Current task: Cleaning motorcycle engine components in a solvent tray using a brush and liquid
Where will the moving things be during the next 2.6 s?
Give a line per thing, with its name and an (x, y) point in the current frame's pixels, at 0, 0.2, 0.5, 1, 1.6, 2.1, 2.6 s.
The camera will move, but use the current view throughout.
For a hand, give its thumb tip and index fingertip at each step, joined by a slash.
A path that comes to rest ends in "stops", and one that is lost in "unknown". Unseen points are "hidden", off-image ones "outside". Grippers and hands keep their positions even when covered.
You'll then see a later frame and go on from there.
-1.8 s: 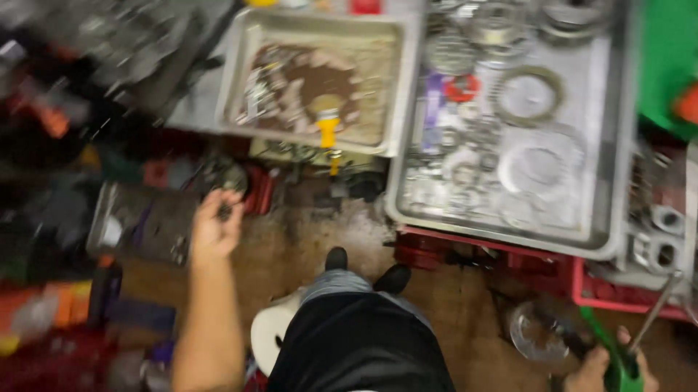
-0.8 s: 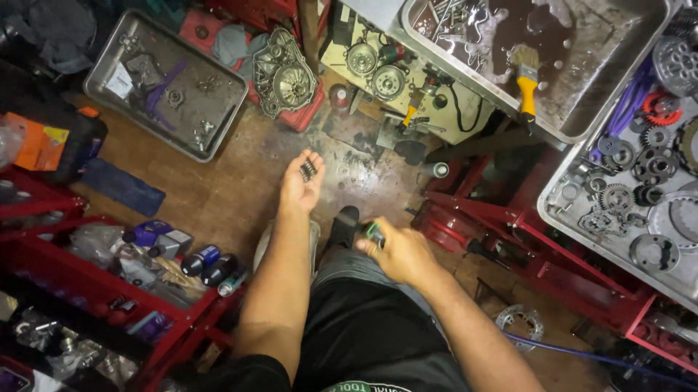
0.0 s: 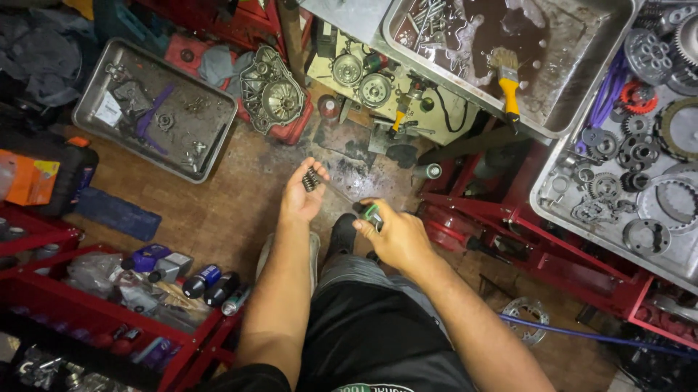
bunch of dark coil springs: (312, 180) (310, 175) (307, 171) (306, 172) (333, 166) (363, 165) (406, 158)
green air blow gun: (370, 213) (374, 215) (377, 211) (381, 209) (405, 210) (472, 215) (528, 226)
left hand: (309, 161)/(313, 156) (309, 155)/(312, 152) (306, 152)/(310, 149) (299, 152)/(308, 151) (328, 149)/(335, 148) (359, 143)/(363, 142) (403, 136)/(404, 135)
right hand: (359, 224)/(363, 204) (362, 225)/(365, 205) (368, 220)/(377, 206) (370, 221)/(381, 209) (397, 221)/(402, 208) (464, 226)/(463, 208) (524, 237)/(517, 215)

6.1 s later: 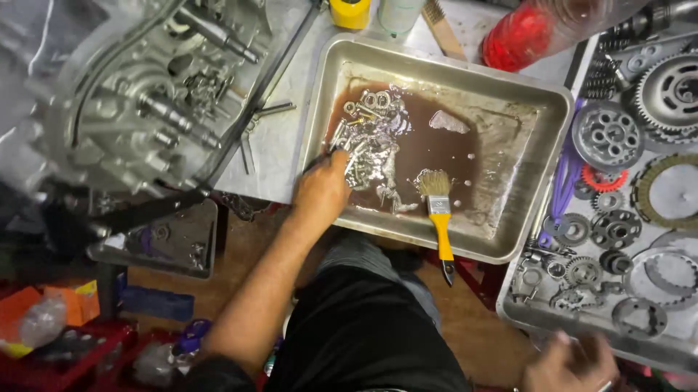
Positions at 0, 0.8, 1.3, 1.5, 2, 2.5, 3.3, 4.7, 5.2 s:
yellow-handled paintbrush: (441, 225) (437, 208) (458, 203) (462, 203) (466, 206) (489, 209) (503, 201) stops
left hand: (342, 182)/(344, 163) (343, 144)/(345, 147) (346, 116)/(349, 110) (348, 114)/(351, 112) (352, 99)/(359, 95) (333, 114)/(328, 114) (313, 105)/(314, 73) (340, 158)/(343, 153) (366, 170)/(361, 174)
right hand: (553, 330)/(598, 339) (442, 215)/(430, 196) (450, 204)/(455, 185) (452, 205)/(459, 186) (458, 208)/(462, 190) (475, 208)/(489, 201) (491, 202)/(507, 187) (493, 199)/(508, 184) (486, 195)/(488, 189)

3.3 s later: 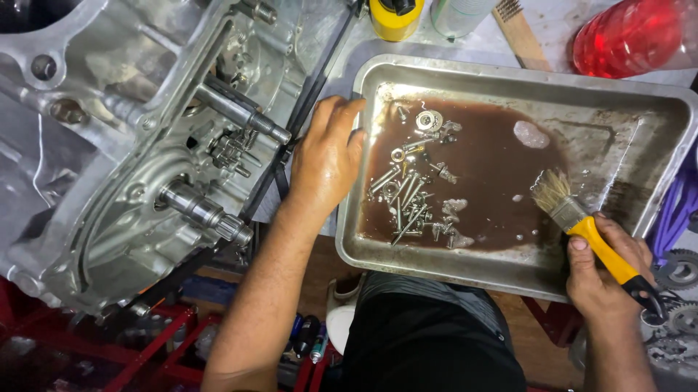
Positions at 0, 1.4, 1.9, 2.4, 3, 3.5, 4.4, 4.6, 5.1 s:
yellow-handled paintbrush: (591, 237) (592, 235) (587, 245) (504, 232) (519, 228) (510, 232) (549, 221) (492, 245) (539, 231)
long steel bolt: hidden hidden hidden hidden (468, 195) (452, 191) (426, 141) (423, 152) (416, 178)
left hand: (360, 138)/(361, 102) (391, 192)/(395, 189) (421, 204)/(414, 210) (448, 204)/(463, 194) (457, 203)/(472, 197) (443, 200)/(453, 191) (406, 161)/(419, 150) (440, 202)/(459, 187) (401, 185)/(419, 173)
right hand: (575, 239)/(598, 220) (579, 237)/(601, 218) (575, 243)/(576, 230) (503, 245)/(515, 233) (520, 243)/(526, 228) (511, 248)/(514, 233) (541, 228)/(549, 215) (474, 249)/(482, 233) (533, 233)/(542, 224)

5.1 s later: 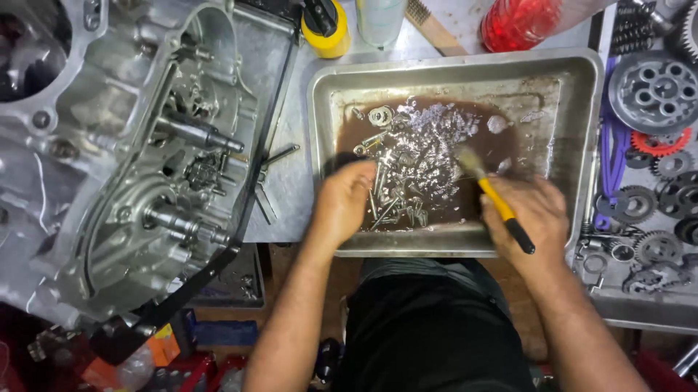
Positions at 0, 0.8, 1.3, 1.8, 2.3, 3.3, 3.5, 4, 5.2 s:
yellow-handled paintbrush: (494, 198) (500, 200) (517, 201) (533, 203) (531, 201) (534, 199) (533, 199) (538, 198) (531, 193)
steel solvent tray: (449, 155) (449, 155) (449, 155) (453, 142) (458, 143) (458, 142) (456, 145) (451, 144) (442, 145)
left hand: (364, 183)/(378, 169) (361, 105)/(365, 96) (372, 120)/(371, 119) (370, 180)/(363, 177) (352, 167)/(355, 167) (404, 201)/(390, 178) (399, 178)/(388, 175) (415, 227)/(401, 210) (394, 200)/(395, 188)
right hand: (486, 200)/(490, 190) (493, 195)/(493, 187) (503, 199)/(506, 192) (518, 199)/(524, 189) (518, 199)/(525, 190) (518, 197)/(526, 185) (518, 196)/(526, 185) (522, 198)/(534, 181) (512, 196)/(523, 181)

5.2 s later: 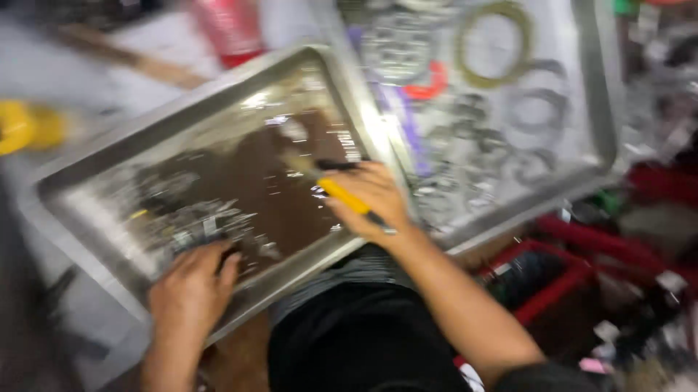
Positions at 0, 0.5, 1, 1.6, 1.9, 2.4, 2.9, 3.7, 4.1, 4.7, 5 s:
yellow-handled paintbrush: (340, 193) (325, 201) (279, 247) (323, 223) (293, 268) (324, 215) (335, 201) (364, 181) stops
steel solvent tray: (224, 196) (224, 196) (224, 196) (224, 196) (224, 196) (224, 196) (224, 196) (235, 193) (237, 193) (243, 194) (249, 195)
left hand: (233, 256)/(229, 243) (233, 235)/(230, 230) (237, 236)/(226, 238) (227, 247)/(220, 231) (247, 249)/(247, 227) (206, 256)/(213, 241) (201, 211)/(201, 206) (197, 248)/(183, 232) (229, 265)/(218, 241) (229, 260)/(222, 242) (210, 256)/(215, 263)
right hand: (327, 203)/(326, 186) (336, 197)/(319, 182) (306, 272)/(271, 234) (312, 224)/(306, 206) (289, 283)/(277, 262) (319, 222)/(313, 204) (322, 206)/(322, 192) (350, 186)/(353, 160) stops

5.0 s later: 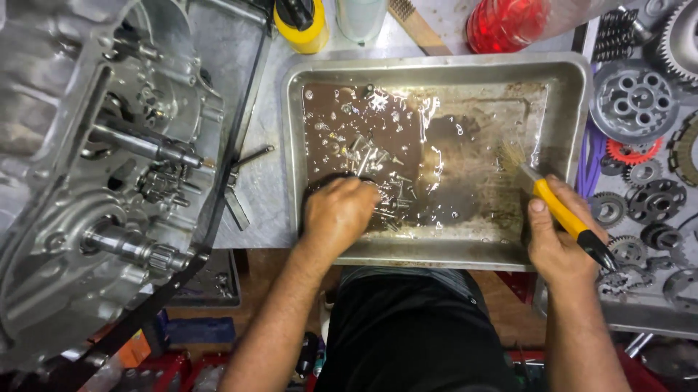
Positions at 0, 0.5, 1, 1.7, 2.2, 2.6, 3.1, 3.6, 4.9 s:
yellow-handled paintbrush: (554, 205) (546, 202) (544, 202) (542, 201) (543, 201) (541, 202) (544, 200) (543, 200) (559, 149)
steel solvent tray: (436, 161) (434, 166) (434, 165) (439, 164) (441, 163) (439, 163) (436, 162) (434, 161) (434, 141)
left hand: (368, 194)/(371, 202) (337, 186)/(341, 197) (330, 152)/(332, 144) (362, 157)/(347, 151) (366, 158)/(359, 145) (374, 175)/(352, 154) (424, 204)/(426, 183) (394, 178)/(392, 186) (446, 181)/(460, 171)
right hand: (535, 201)/(551, 182) (531, 199)/(543, 182) (530, 200)/(542, 183) (527, 200)/(541, 183) (526, 201)/(539, 184) (527, 201)/(541, 184) (531, 199)/(543, 183) (528, 200)/(542, 183) (561, 168)/(574, 159)

